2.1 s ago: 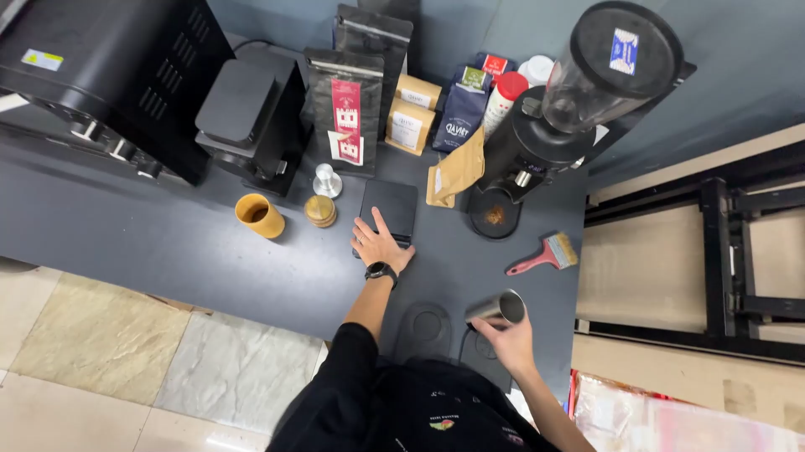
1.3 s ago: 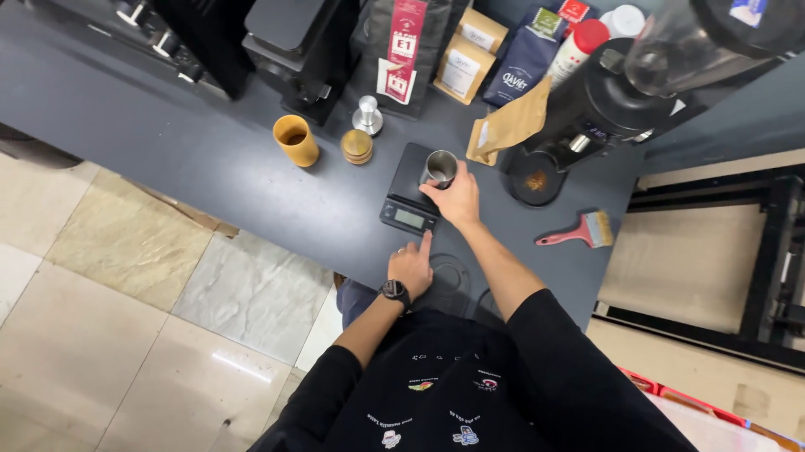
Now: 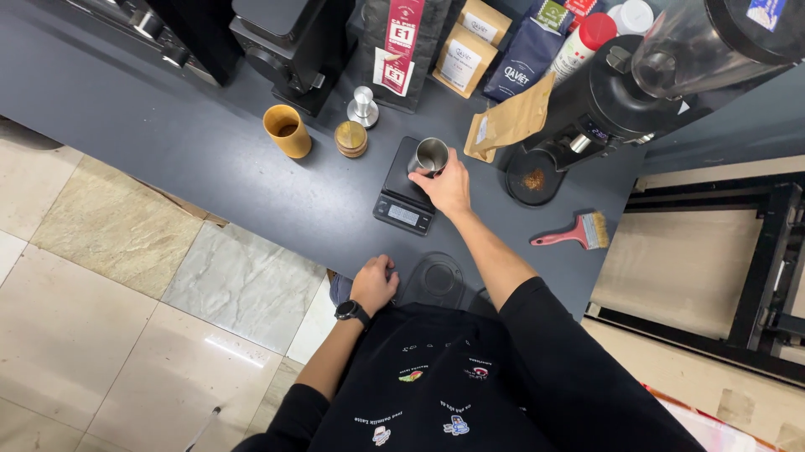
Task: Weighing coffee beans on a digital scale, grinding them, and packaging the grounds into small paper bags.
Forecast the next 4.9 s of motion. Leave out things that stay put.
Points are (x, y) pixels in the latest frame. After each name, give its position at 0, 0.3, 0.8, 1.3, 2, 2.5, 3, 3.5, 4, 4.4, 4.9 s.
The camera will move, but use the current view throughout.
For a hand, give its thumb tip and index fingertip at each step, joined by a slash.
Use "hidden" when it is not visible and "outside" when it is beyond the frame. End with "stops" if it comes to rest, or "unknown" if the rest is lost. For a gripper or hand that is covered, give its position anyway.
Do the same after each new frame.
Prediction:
tall kraft paper coffee bean bag: (511, 121) (511, 121) (511, 121) (511, 121) (511, 121) (511, 121) (511, 121) (511, 118) (537, 95) (474, 143) (434, 207)
left hand: (395, 274)/(390, 268) (396, 272)/(391, 270) (378, 222)/(373, 207) (392, 177)/(393, 171) (354, 182)/(356, 194) (356, 183)/(358, 194) (355, 183)/(358, 193) (373, 178)/(374, 182) (353, 185)/(356, 185) (396, 156)/(403, 120) (353, 194)/(365, 154)
right hand: (413, 179)/(436, 160) (414, 188)/(450, 156) (440, 235)/(455, 217) (441, 190)/(445, 188) (449, 246)/(450, 240) (444, 240)/(443, 235) (432, 236)/(430, 233) (504, 125)/(542, 133) (570, 92)/(562, 124) (484, 148)/(501, 127) (400, 209)/(403, 193)

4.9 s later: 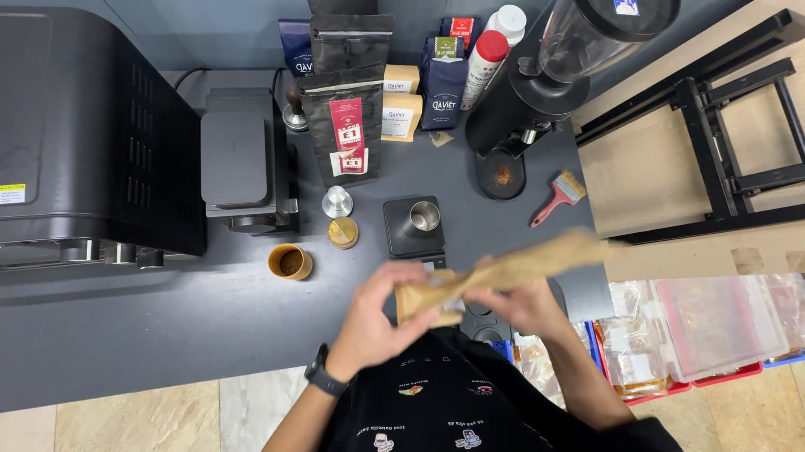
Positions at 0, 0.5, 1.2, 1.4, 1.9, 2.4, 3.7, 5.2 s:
tall kraft paper coffee bean bag: (491, 276) (449, 345) (392, 320) (395, 319) (396, 329) (389, 325) stops
left hand: (437, 314)/(424, 275) (420, 341)/(422, 304) (398, 325)/(391, 322) (399, 327)/(404, 331) (398, 336)/(398, 350) (384, 329)/(382, 350) (396, 331)/(383, 355) (397, 328)/(384, 353)
right hand: (469, 296)/(467, 284) (449, 361)/(435, 332) (403, 338)/(396, 316) (402, 338)/(395, 318) (404, 336)/(402, 342) (420, 301)/(426, 285) (442, 307)/(443, 267) (439, 305)/(446, 262)

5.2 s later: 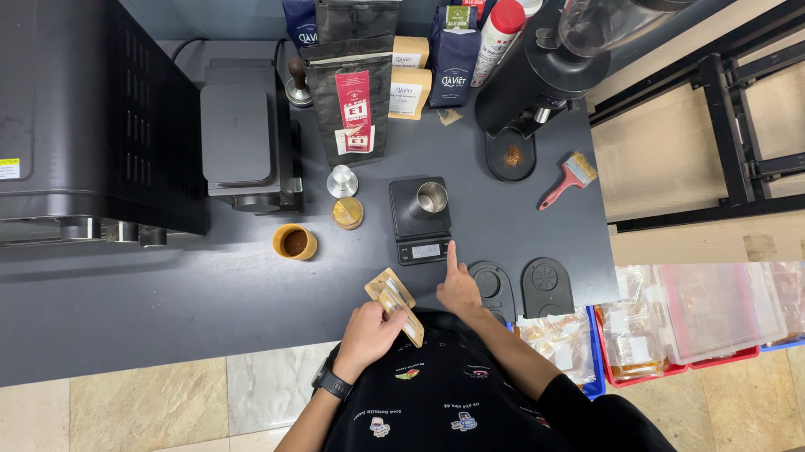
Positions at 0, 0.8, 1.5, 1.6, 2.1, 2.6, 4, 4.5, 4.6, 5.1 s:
left hand: (403, 310)/(390, 334) (405, 311)/(391, 334) (404, 310)/(390, 333) (404, 310)/(391, 334) (404, 312)/(392, 334) (405, 309)/(393, 331) (396, 307)/(393, 326) (402, 313)/(397, 323) (405, 315)/(402, 322) (401, 315)/(400, 329)
right hand: (444, 287)/(452, 244) (442, 290)/(446, 252) (445, 296)/(447, 255) (448, 293)/(447, 254) (451, 283)/(450, 250) (452, 293)/(450, 253) (403, 317)/(392, 299) (405, 316)/(395, 298) (402, 318)/(391, 300) (403, 318)/(395, 313)

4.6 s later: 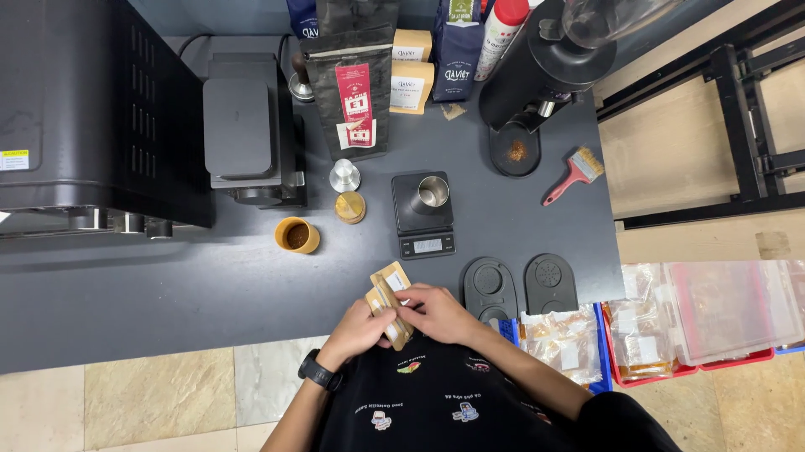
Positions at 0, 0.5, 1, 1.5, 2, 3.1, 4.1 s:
tall kraft paper coffee bean bag: (391, 300) (394, 299) (396, 297) (392, 296) (385, 314) (416, 317) (455, 360)
left hand: (403, 309)/(401, 316) (400, 310)/(399, 324) (395, 316)/(390, 332) (392, 318)/(376, 336) (400, 355)/(386, 265) (415, 357)/(448, 293) (420, 382)/(442, 328)
right hand: (400, 313)/(391, 295) (402, 313)/(394, 307) (411, 313)/(420, 316) (413, 307)/(415, 304) (400, 309)/(394, 320) (441, 329)/(458, 335) (547, 300)/(534, 312)

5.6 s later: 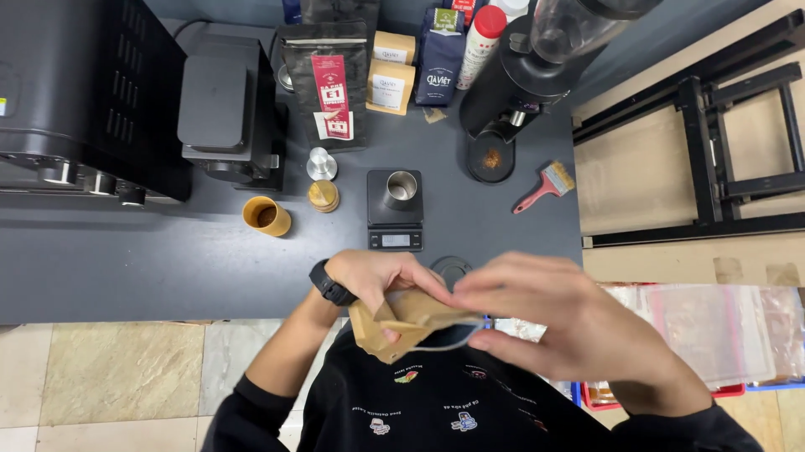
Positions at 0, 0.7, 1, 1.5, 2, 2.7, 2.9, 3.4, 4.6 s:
tall kraft paper coffee bean bag: (409, 324) (476, 277) (482, 288) (493, 310) (488, 314) (516, 239) (513, 184) (552, 219) (464, 173)
left hand: (394, 339)/(458, 308) (504, 312)/(474, 226) (488, 332)/(484, 246) (479, 344)/(515, 261) (507, 346)/(527, 283) (510, 274)/(496, 236) (523, 209)/(488, 185) (590, 228)/(551, 212) (459, 165)/(443, 161)
right hand: (470, 340)/(455, 302) (498, 289)/(517, 301) (507, 295)/(531, 291) (515, 366)/(524, 335) (505, 348)/(492, 332) (554, 268)/(562, 239) (531, 258)/(561, 177) (524, 243)/(515, 223) (499, 176)/(494, 153)

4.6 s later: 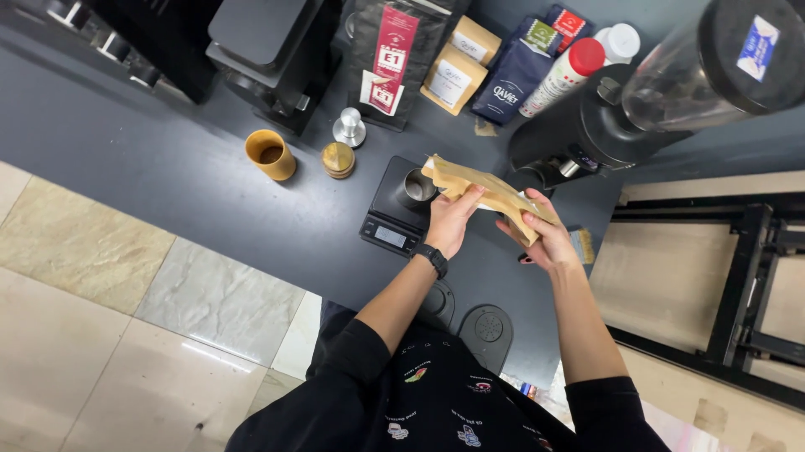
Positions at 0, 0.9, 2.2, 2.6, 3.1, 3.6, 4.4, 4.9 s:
tall kraft paper coffee bean bag: (488, 197) (480, 191) (476, 191) (475, 193) (483, 201) (489, 204) (475, 277) (561, 319)
left hand: (488, 187)/(473, 176) (465, 186)/(462, 180) (451, 186)/(464, 186) (450, 186)/(463, 187) (465, 191)/(463, 188) (488, 195)/(471, 187) (473, 299)/(461, 266) (515, 344)/(510, 288)
right hand: (522, 216)/(528, 191) (518, 216)/(536, 187) (503, 215)/(539, 177) (503, 214)/(539, 176) (511, 227)/(535, 193) (518, 230)/(524, 202) (481, 319)/(475, 274) (535, 338)/(540, 306)

